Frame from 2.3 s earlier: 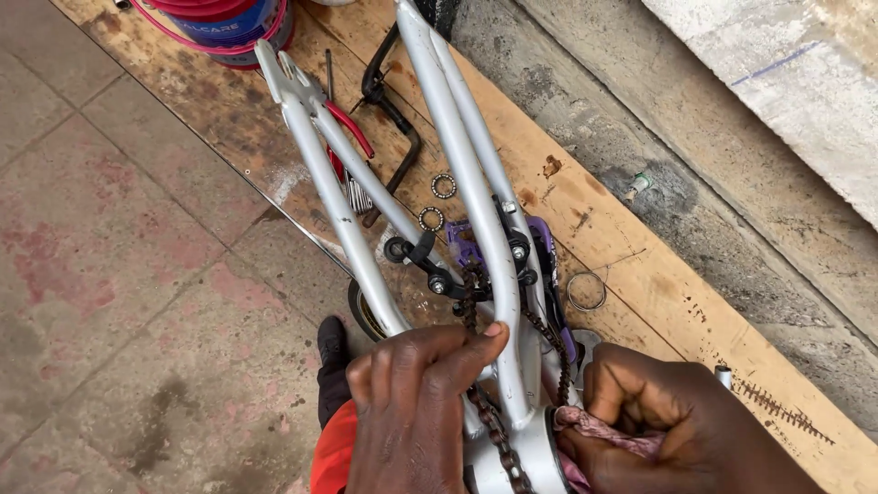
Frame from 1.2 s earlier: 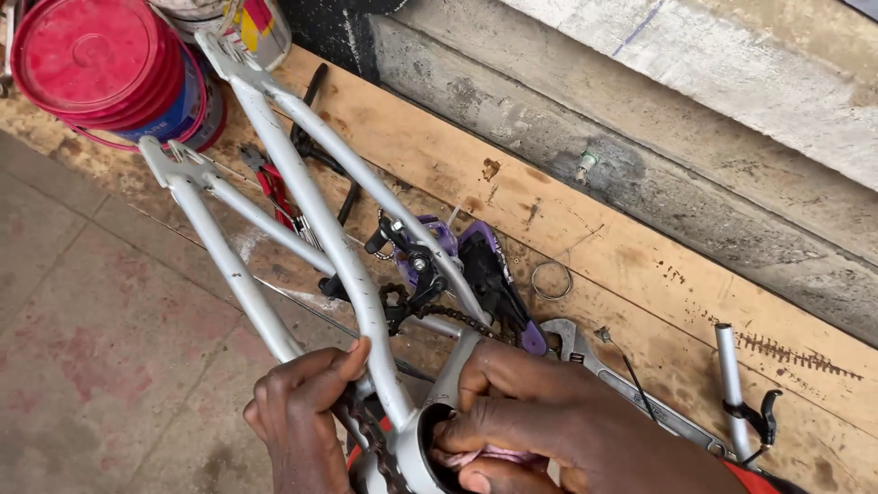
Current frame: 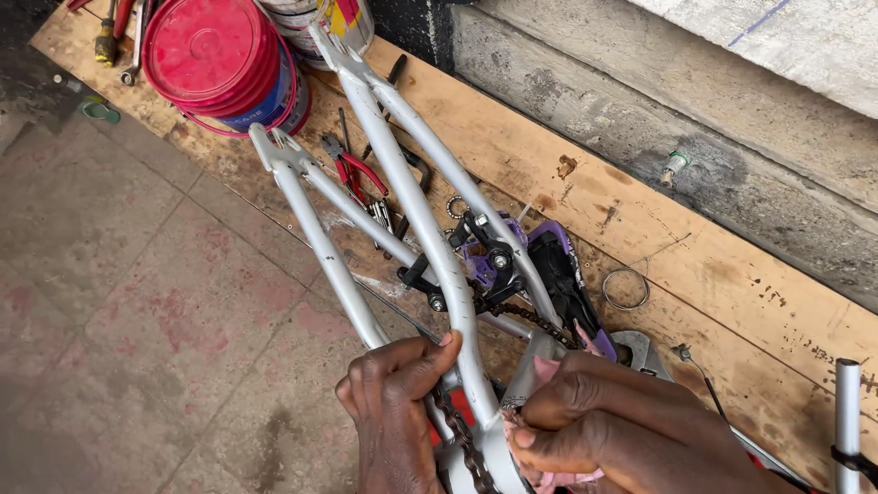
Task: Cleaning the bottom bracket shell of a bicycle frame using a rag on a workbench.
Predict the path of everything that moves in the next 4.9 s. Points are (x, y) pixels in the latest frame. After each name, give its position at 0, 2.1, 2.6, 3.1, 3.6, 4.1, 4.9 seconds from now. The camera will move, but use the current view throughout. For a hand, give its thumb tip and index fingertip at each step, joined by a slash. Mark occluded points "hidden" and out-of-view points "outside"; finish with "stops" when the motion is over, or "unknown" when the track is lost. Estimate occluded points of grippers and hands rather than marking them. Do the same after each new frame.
silver bicycle frame: (487, 446) (484, 419) (495, 416) (484, 426) (454, 449) (457, 465) (461, 454)
pink rag: (546, 425) (536, 427) (542, 431) (547, 434) hidden hidden (541, 402)
left hand: (464, 388)/(445, 332) (437, 376)/(441, 347) (449, 408)/(439, 345) (442, 425)/(442, 348) (409, 478)/(439, 351) (426, 470)/(437, 354) (413, 436)/(448, 355)
right hand: (517, 466)/(527, 457) (545, 467)/(550, 444) (538, 452)/(572, 479) (576, 461)/(570, 448) (586, 469)/(576, 477) outside (518, 467)/(522, 439)

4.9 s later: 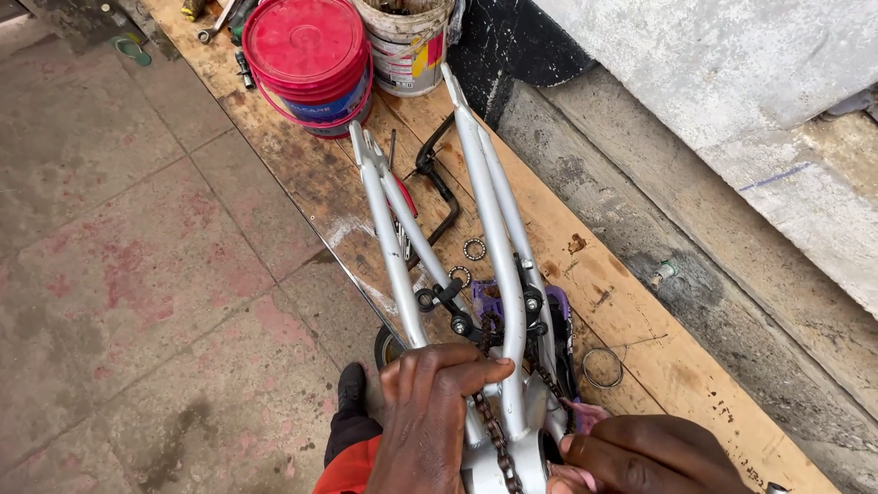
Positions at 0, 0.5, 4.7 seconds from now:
silver bicycle frame: (516, 453) (517, 471) (743, 327)
pink rag: (582, 428) (566, 461) outside
left hand: (485, 424)/(508, 367) (483, 422)/(505, 369) outside/(672, 440)
right hand: (551, 481)/(558, 458) (544, 450)/(564, 454) outside

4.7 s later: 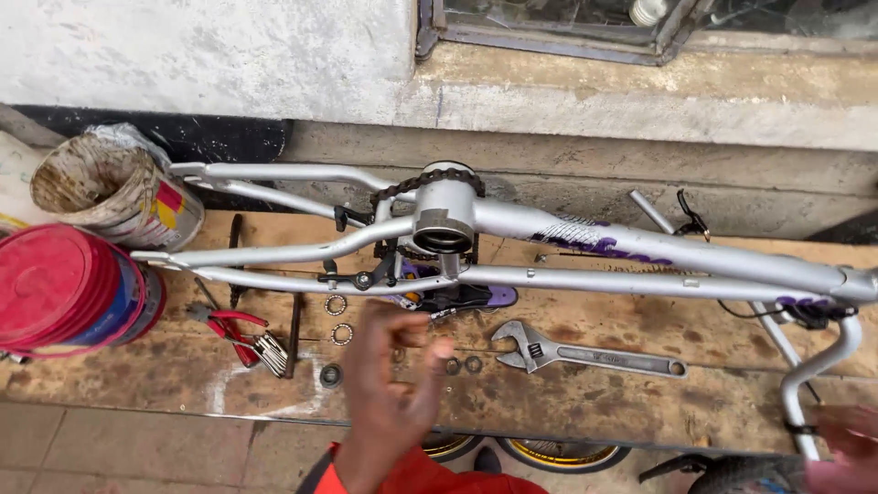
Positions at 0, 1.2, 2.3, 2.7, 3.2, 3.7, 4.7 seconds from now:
silver bicycle frame: (446, 213) (446, 213) (463, 220) (465, 216) (466, 217) stops
pink rag: (837, 475) (446, 471) (390, 270) (392, 288) (414, 324) (396, 293) (386, 302)
left hand: (447, 345)/(431, 322) (440, 449)/(453, 444) (346, 289)/(332, 250) (343, 289)/(332, 251) (344, 279)/(329, 247) (346, 285)/(331, 250) (344, 299)/(332, 255)
right hand: (760, 485)/(773, 407) (464, 483)/(475, 413) (418, 261)/(418, 256) (464, 280)/(447, 253) (472, 276)/(464, 284) (438, 266)/(433, 239) (454, 266)/(448, 254)

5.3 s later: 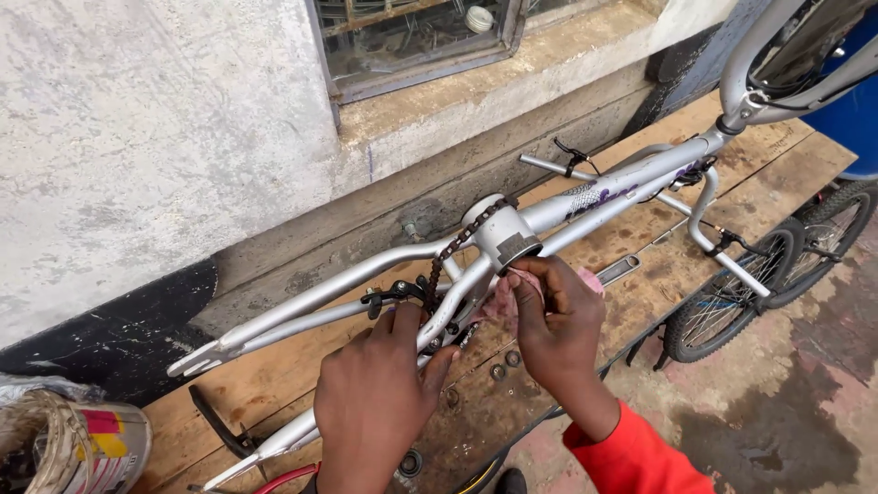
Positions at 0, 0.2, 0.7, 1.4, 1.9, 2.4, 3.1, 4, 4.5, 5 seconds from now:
pink rag: (510, 295) (488, 344) (539, 251) (500, 306) (501, 321) (508, 306) (502, 283) (489, 301) (495, 296) (509, 290)
left hand: (452, 355)/(415, 332) (449, 354)/(415, 331) (455, 353)/(411, 332) (452, 348)/(406, 334) (449, 344)/(404, 331) (451, 340)/(407, 323) (454, 337)/(407, 337) (452, 340)/(406, 332) (452, 334)/(403, 329) (448, 332)/(406, 332)
right hand: (525, 274)/(517, 267) (514, 272)/(533, 270) (537, 244)/(544, 270) (532, 245)/(536, 263) (559, 270)/(567, 242) (555, 257)/(547, 235) (517, 267)/(553, 256) (539, 250)/(559, 247) (512, 271)/(552, 254) (529, 275)/(526, 260)

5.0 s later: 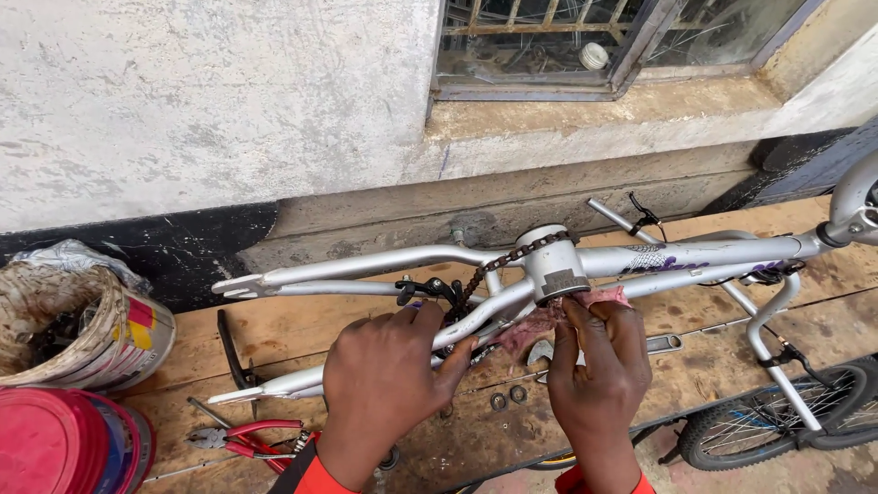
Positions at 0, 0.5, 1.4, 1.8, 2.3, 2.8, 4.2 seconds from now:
pink rag: (542, 324) (525, 335) (487, 361) (509, 329) (528, 367) (498, 370) (534, 335)
right hand: (567, 316)/(569, 300) (570, 316)/(575, 307) (550, 311)/(544, 309) (562, 303)/(561, 311) (570, 325)/(572, 347) (556, 300)/(578, 326) (584, 287)/(590, 311)

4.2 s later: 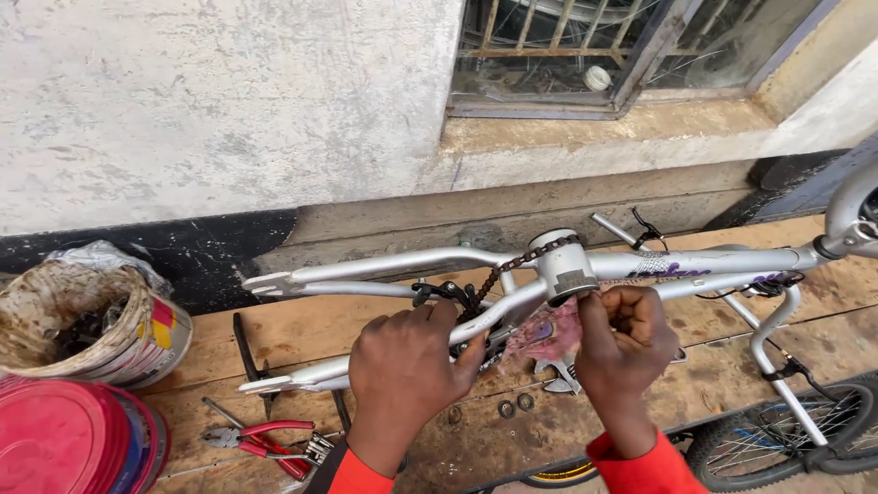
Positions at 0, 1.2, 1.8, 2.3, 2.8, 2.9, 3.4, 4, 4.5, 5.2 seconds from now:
silver bicycle frame: (562, 266) (554, 263) (552, 261) (544, 254) (543, 256) stops
pink rag: (543, 333) (527, 325) (518, 325) (600, 272) (522, 332) (523, 327) (590, 374) (606, 454) (609, 436) (563, 390)
left hand: (475, 335)/(437, 331) (475, 334)/(433, 328) (476, 336)/(431, 324) (470, 335)/(430, 324) (473, 331)/(432, 322) (472, 329)/(431, 324) (469, 325)/(432, 323) (568, 443)/(565, 387) (579, 440)/(549, 454) (525, 401)/(522, 373)
right hand: (590, 288)/(597, 310) (609, 312)/(595, 288) (583, 302)/(592, 290) (580, 305)/(554, 308) (555, 302)/(571, 301) (574, 302)/(601, 301) (623, 364)/(624, 335) (659, 438)/(635, 415) (648, 425)/(633, 419) (603, 367)/(603, 360)

